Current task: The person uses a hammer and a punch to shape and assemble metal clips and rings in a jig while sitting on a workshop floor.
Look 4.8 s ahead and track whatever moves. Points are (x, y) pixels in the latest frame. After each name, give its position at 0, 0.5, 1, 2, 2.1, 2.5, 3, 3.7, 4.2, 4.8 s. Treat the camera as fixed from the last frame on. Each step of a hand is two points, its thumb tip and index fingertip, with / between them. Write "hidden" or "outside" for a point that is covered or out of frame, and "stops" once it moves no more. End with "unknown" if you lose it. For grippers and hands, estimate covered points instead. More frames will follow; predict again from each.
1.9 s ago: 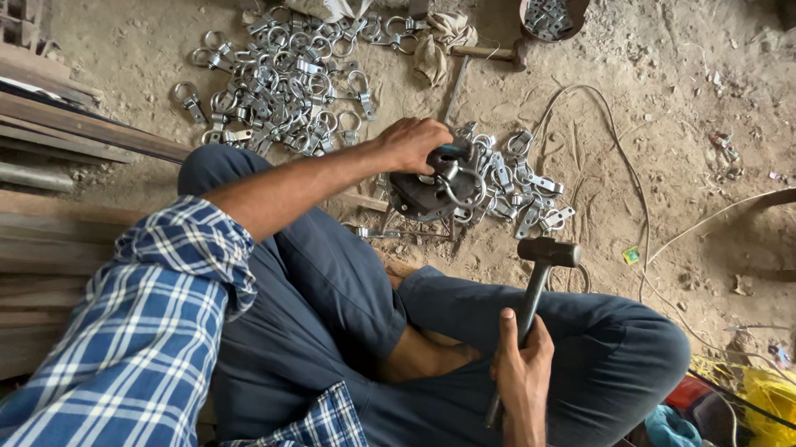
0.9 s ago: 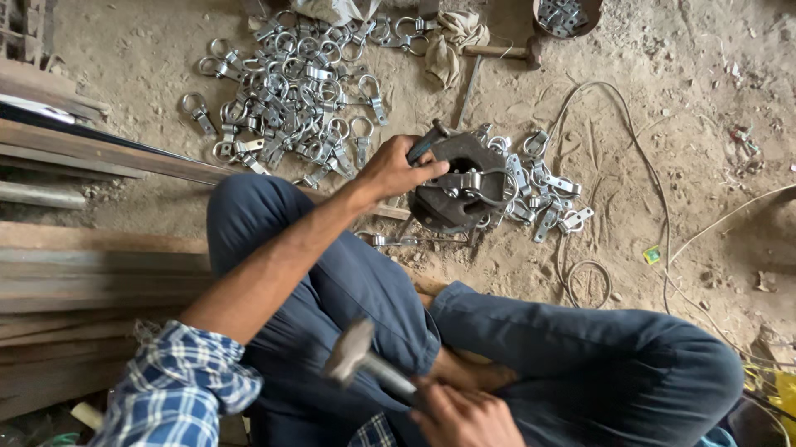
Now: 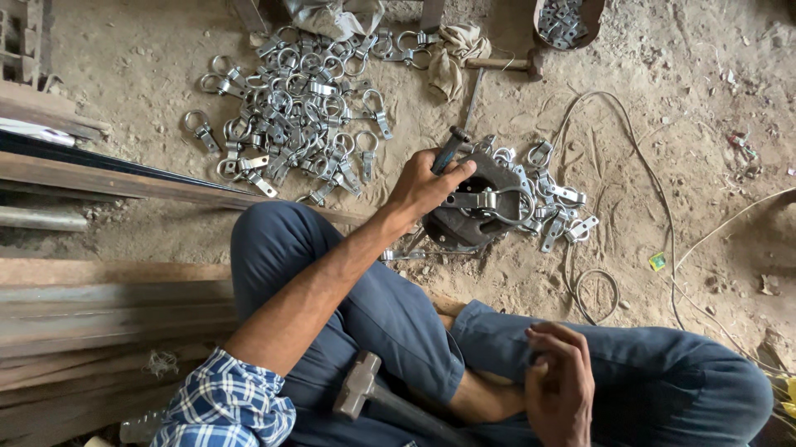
dark steel punch: (445, 153) (444, 149) (470, 189) (468, 199) (488, 207) (446, 175) (455, 192) (409, 152) (427, 167) (508, 211)
left hand: (471, 168)/(448, 185) (465, 163)/(462, 170) (460, 162)/(480, 188) (463, 172)/(477, 198) (475, 182)/(488, 216) (430, 152)/(454, 179) (437, 155)/(462, 194) (390, 124)/(415, 145) (401, 151)/(439, 177) (505, 239)/(511, 217)
right hand: (541, 357)/(540, 339) (540, 339)/(540, 311) (371, 240)/(378, 184) (371, 268)/(372, 203) (381, 273)/(366, 213) (364, 271)/(368, 202) (383, 282)/(387, 211) (427, 215)/(441, 193) (424, 250)/(422, 275) (473, 263)/(484, 233)

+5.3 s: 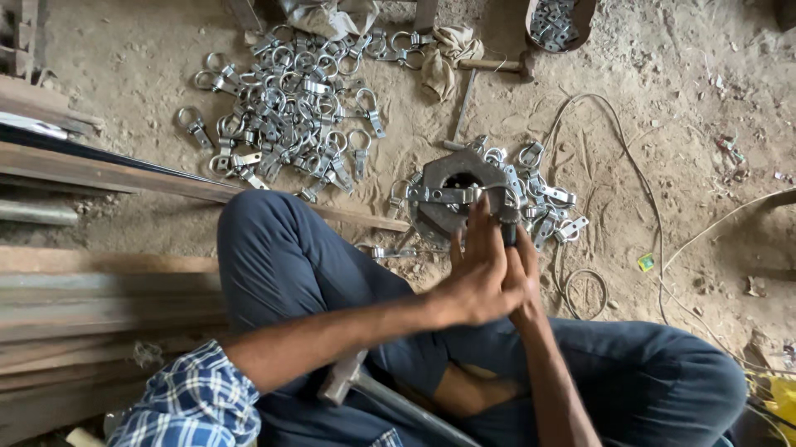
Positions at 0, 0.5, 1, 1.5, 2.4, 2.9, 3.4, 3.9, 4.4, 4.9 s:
dark steel punch: (509, 230) (559, 230) (599, 233) (579, 231) (593, 233) (602, 237) (595, 227) (601, 243) (598, 252) (521, 225)
left hand: (527, 269)/(493, 203) outside/(690, 377) (645, 440)/(697, 393) outside/(679, 409) (552, 432)/(622, 352) (557, 419)/(556, 305) (537, 360)/(565, 275) (531, 318)/(512, 354) (525, 323)/(494, 330) (523, 244)/(527, 237)
right hand: (502, 243)/(496, 234) (562, 232)/(541, 248) (629, 230)/(579, 239) (623, 241)/(562, 248) (664, 255)/(567, 243) (675, 270)/(573, 249) (654, 256)/(575, 235) (663, 281)/(580, 240) (652, 282)/(571, 247) (514, 268)/(541, 234)

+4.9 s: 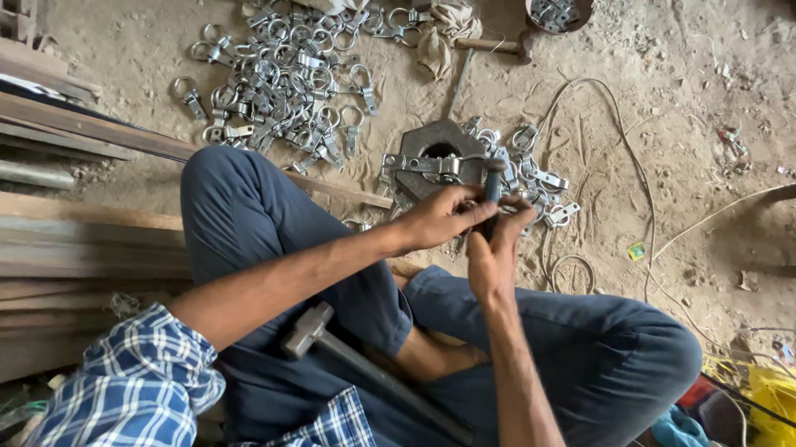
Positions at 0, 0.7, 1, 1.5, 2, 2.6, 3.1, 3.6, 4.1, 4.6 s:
dark steel punch: (491, 192) (375, 133) (390, 149) (395, 148) (396, 155) (390, 135) (382, 131) (388, 128) (388, 135) (397, 142)
shiny metal clip with ring: (448, 166) (434, 156) (437, 153) (438, 155) (439, 160) (439, 160) (437, 162) (439, 161) (439, 161) (448, 167)
left hand: (490, 210)/(499, 206) (392, 149)/(390, 143) (407, 161)/(406, 149) (409, 155)/(402, 148) (410, 165)/(404, 148) (407, 145)/(400, 135) (387, 130)/(392, 121) (398, 144)/(396, 130) (400, 149)/(400, 136) (405, 151)/(399, 138)
right hand: (481, 234)/(510, 202) (441, 183)/(446, 146) (445, 178)/(451, 146) (450, 176)/(452, 145) (446, 180)/(451, 148) (448, 180)/(453, 147) (448, 181)/(454, 149) (446, 177)/(452, 148) (446, 179)/(450, 149) (403, 294)/(403, 292)

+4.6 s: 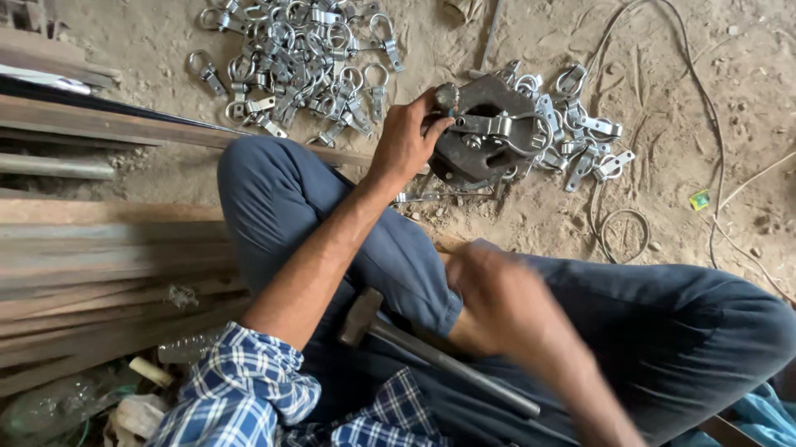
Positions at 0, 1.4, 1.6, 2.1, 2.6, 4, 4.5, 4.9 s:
small steel sledge hammer: (410, 345) (510, 211) (555, 251) (566, 254) (523, 235) (535, 258) (527, 245) (507, 188)
dark steel punch: (443, 107) (434, 117) (425, 103) (425, 107) (447, 105) (425, 105) (451, 105) (455, 105)
right hand: (467, 281)/(465, 277) (515, 233)/(508, 243) (569, 258)/(533, 267) (583, 260)/(544, 265) (525, 244)/(505, 254) (548, 268)/(516, 280) (542, 259)/(512, 274) (507, 209)/(501, 213)

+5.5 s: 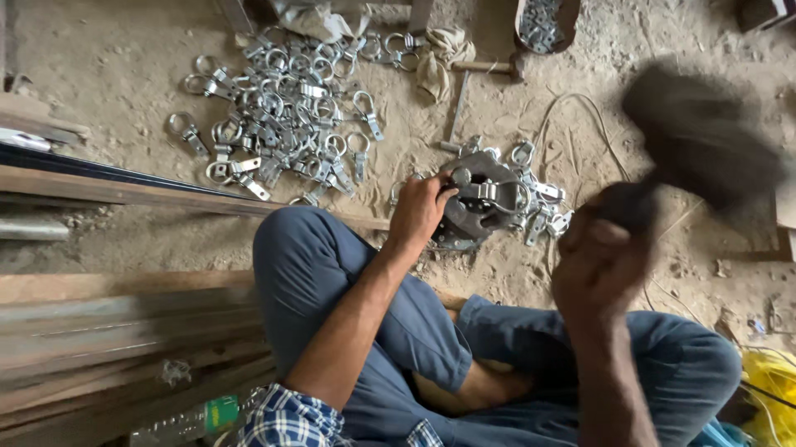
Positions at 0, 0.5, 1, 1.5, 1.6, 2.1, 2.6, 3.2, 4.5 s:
small steel sledge hammer: (647, 192) (534, 221) (537, 180) (533, 183) (534, 185) (528, 188) (532, 185) (534, 192) (533, 197)
dark steel punch: (458, 180) (455, 188) (432, 142) (430, 148) (430, 147) (427, 158) (423, 161) (418, 158) (421, 173)
shiny metal clip with ring: (486, 191) (486, 191) (482, 190) (482, 195) (483, 198) (479, 203) stops
left hand: (454, 191)/(448, 179) (446, 200)/(454, 185) (442, 147)/(435, 143) (435, 147)/(430, 157) (435, 148)/(431, 158) (432, 155)/(432, 167) (428, 159)/(428, 172) (421, 154)/(423, 160) (449, 179)/(432, 185)
right hand: (591, 222)/(576, 220) (529, 243)/(528, 255) (500, 198)/(525, 200) (502, 200)/(522, 200) (507, 202)/(521, 205) (502, 205)/(525, 206) (508, 205)/(523, 204) (504, 206)/(522, 204) (508, 201)/(522, 210)

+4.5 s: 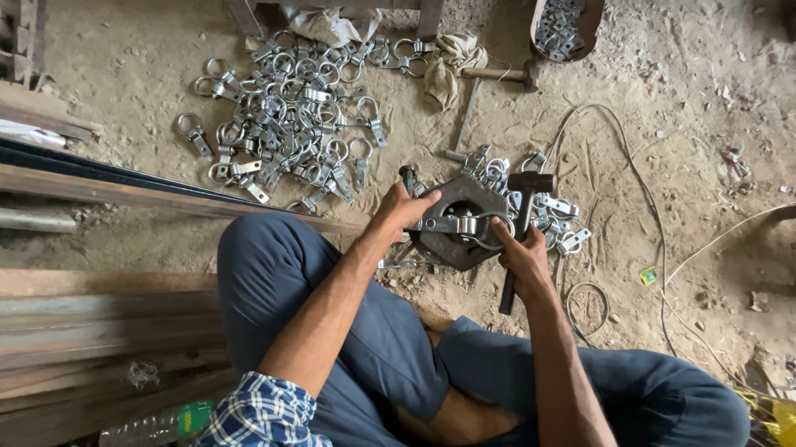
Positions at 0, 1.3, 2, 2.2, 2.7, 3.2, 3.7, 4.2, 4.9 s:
small steel sledge hammer: (522, 221) (523, 228) (522, 232) (520, 232) (522, 234) (521, 231) (541, 240) (556, 266) (595, 263)
left hand: (436, 196)/(421, 199) (438, 195)/(404, 189) (437, 195)/(417, 199) (437, 195)/(416, 200) (438, 195)/(408, 191) (437, 194)/(406, 189) (435, 195)/(401, 191) (436, 230)/(407, 197) (436, 231)/(405, 215)
right hand: (494, 223)/(511, 233) (494, 226)/(504, 240) (496, 226)/(506, 239) (497, 226)/(507, 239) (499, 227)/(507, 240) (497, 227)/(508, 238) (556, 223)/(529, 235) (561, 256)/(549, 260) (599, 259)/(587, 261)

